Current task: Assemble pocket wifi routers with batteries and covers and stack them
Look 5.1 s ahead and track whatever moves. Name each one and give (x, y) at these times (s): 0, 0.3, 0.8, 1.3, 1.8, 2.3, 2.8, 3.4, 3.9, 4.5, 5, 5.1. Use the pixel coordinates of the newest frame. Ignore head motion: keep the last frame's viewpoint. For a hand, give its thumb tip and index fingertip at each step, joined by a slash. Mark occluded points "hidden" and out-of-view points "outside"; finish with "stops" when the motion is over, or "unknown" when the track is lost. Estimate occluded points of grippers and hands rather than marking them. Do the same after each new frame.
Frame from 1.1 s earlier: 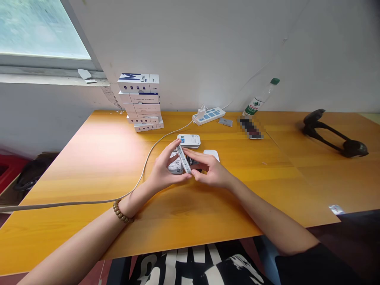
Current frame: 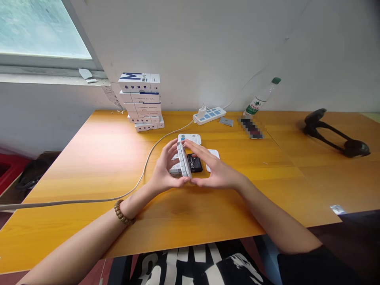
white pocket wifi router: (183, 162) (186, 167) (181, 161) (181, 162) (185, 164) (192, 170) (187, 158) (175, 150) (175, 150) (175, 152) stops
white router back cover: (187, 161) (196, 164) (215, 157) (213, 160) (212, 159) (212, 155) stops
black battery: hidden (188, 166) (183, 160) (183, 160) (186, 164) (192, 171) (195, 161) (197, 160) (196, 160) (196, 161) (192, 160) (192, 160)
left hand: (190, 182)/(178, 140) (192, 190)/(182, 144) (185, 178)/(179, 144) (185, 178)/(179, 144) (185, 184)/(183, 146) (193, 196)/(190, 152) (188, 181)/(178, 144) (175, 162)/(165, 137) (177, 162)/(166, 138) (173, 165)/(167, 137) (177, 168)/(174, 137) (176, 169)/(174, 138)
right hand: (190, 182)/(184, 143) (196, 186)/(186, 143) (216, 171)/(219, 153) (216, 176)/(216, 157) (207, 169)/(206, 151) (193, 163)/(192, 159) (200, 157)/(207, 154) (196, 152)/(193, 151) (197, 173)/(188, 150) (196, 173)/(187, 151) (182, 177)/(181, 138) (179, 176)/(180, 135)

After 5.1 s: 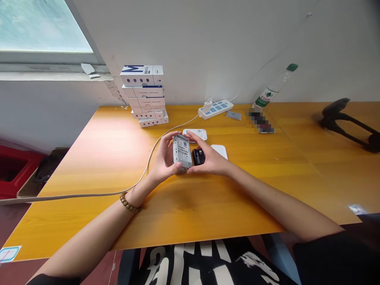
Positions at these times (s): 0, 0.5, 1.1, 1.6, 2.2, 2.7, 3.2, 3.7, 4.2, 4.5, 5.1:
white pocket wifi router: (182, 151) (175, 154) (175, 154) (180, 159) stops
white pocket wifi router: (196, 134) (196, 134) (196, 134) (194, 135) (185, 148) (191, 155) (192, 156) (194, 161) (195, 168) (190, 163) (180, 150)
white router back cover: hidden hidden hidden hidden hidden hidden hidden (197, 160) (199, 166) (215, 159) (221, 155)
black battery: hidden hidden hidden hidden hidden hidden hidden hidden hidden (192, 162) (182, 149)
left hand: (182, 166)/(179, 134) (170, 140)/(175, 134) (171, 140)/(178, 138) (170, 139)/(179, 139) (195, 167)/(180, 136) (199, 174)/(189, 141) (201, 175)/(190, 143) (198, 186)/(191, 145) (198, 191)/(194, 150) (189, 188)/(186, 145) (181, 168)/(174, 135)
right hand: (185, 173)/(185, 131) (183, 170)/(183, 133) (182, 174)/(182, 136) (197, 141)/(192, 131) (187, 152)/(189, 149) (198, 172)/(184, 136) (196, 175)/(188, 137) (196, 184)/(190, 137) (198, 189)/(191, 145) (214, 179)/(212, 139) (220, 170)/(224, 151)

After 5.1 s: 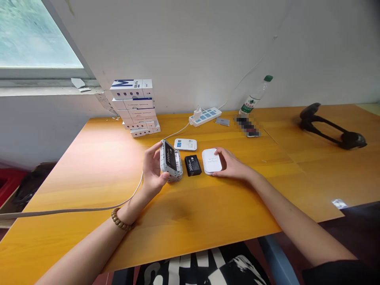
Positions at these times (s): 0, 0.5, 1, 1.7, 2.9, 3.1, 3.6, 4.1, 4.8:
white pocket wifi router: (169, 159) (177, 168) (184, 177) (159, 150) (162, 149) (163, 149) (172, 153) (172, 158) (172, 161)
black battery: (171, 158) (179, 168) (187, 175) (194, 158) (192, 164) (191, 164) (185, 164) stops
left hand: (170, 176)/(164, 144) (176, 192)/(173, 150) (188, 206)/(181, 160) (157, 156)/(152, 135) (159, 154)/(157, 138) (161, 154)/(158, 138) (163, 164)/(164, 142) (153, 147)/(166, 144) (157, 148)/(166, 146)
right hand: (212, 175)/(215, 156) (208, 169)/(207, 148) (190, 164)/(190, 161) (194, 150)/(194, 147) (196, 175)/(184, 157) (196, 176)/(185, 154) (176, 174)/(175, 136) (176, 175)/(175, 140) (172, 182)/(172, 144)

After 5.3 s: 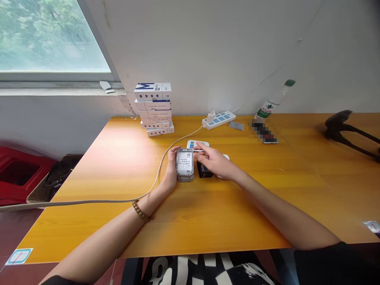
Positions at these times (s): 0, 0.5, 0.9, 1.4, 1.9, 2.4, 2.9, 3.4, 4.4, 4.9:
white pocket wifi router: (185, 162) (185, 162) (183, 158) (182, 155) stops
white pocket wifi router: (198, 145) (198, 145) (198, 145) (198, 145) (198, 145) (198, 144) (201, 166) (205, 174) (205, 175) (203, 186)
white router back cover: hidden hidden hidden hidden hidden hidden hidden hidden (208, 175) (207, 186)
left hand: (171, 149)/(181, 148) (173, 150)/(179, 146) (171, 146)/(178, 143) (170, 143)/(179, 141) (167, 144)/(176, 141) (167, 143)/(175, 141) (210, 187)/(199, 156) (207, 191)/(207, 167) (209, 193)/(206, 170) (205, 215)/(200, 175)
right hand: (190, 162)/(190, 143) (185, 149)/(175, 156) (183, 145)/(172, 151) (185, 141)/(173, 150) (199, 139)/(199, 131) (201, 150)/(200, 138) (206, 165)/(199, 162) (207, 196)/(201, 156) (209, 193)/(207, 162) (206, 220)/(200, 162)

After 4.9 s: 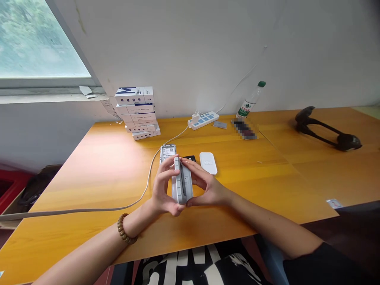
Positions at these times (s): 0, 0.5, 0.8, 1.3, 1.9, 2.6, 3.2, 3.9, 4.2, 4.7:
white pocket wifi router: (179, 180) (195, 202) (204, 211) (204, 206) (205, 205) (205, 199) stops
white router back cover: (187, 181) (209, 156) (208, 159) stops
black battery: (183, 181) (199, 202) (206, 211) (205, 205) (205, 204) (206, 198) (206, 196) (205, 191) (196, 160) (190, 163)
left hand: (185, 208)/(179, 172) (195, 235)/(204, 194) (201, 238)/(209, 205) (194, 225)/(208, 196) (195, 225)/(208, 195) (202, 223)/(196, 193) (201, 224)/(196, 193) (202, 223)/(202, 191) (202, 223)/(199, 196) (202, 222)/(204, 192)
right hand: (188, 214)/(181, 160) (212, 170)/(207, 145) (212, 174)/(206, 148) (211, 177)/(205, 150) (210, 178)/(204, 150) (210, 191)/(205, 192) (204, 185)/(208, 187) (203, 186)/(211, 184) (190, 152)/(192, 154) (191, 171)/(185, 156)

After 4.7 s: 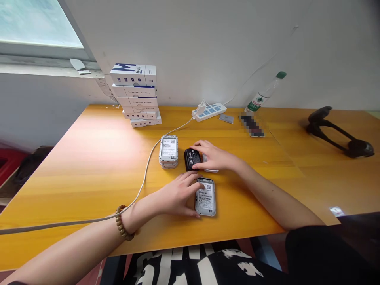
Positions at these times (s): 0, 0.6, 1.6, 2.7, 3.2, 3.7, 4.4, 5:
white pocket wifi router: (205, 197) (205, 197) (206, 203) (207, 209) (208, 209) (208, 208) (207, 208) (173, 142)
left hand: (200, 221)/(204, 190) (199, 220)/(205, 189) (199, 226)/(205, 194) (200, 230)/(207, 199) (200, 230)/(207, 199) (201, 230)/(206, 199) (200, 229)/(208, 198) (171, 160)/(164, 130)
right hand: (192, 166)/(187, 149) (195, 171)/(186, 151) (194, 174)/(186, 145) (191, 169)/(184, 152) (192, 169)/(181, 149) (191, 168)/(182, 155) (191, 171)/(179, 147) (210, 145)/(206, 133)

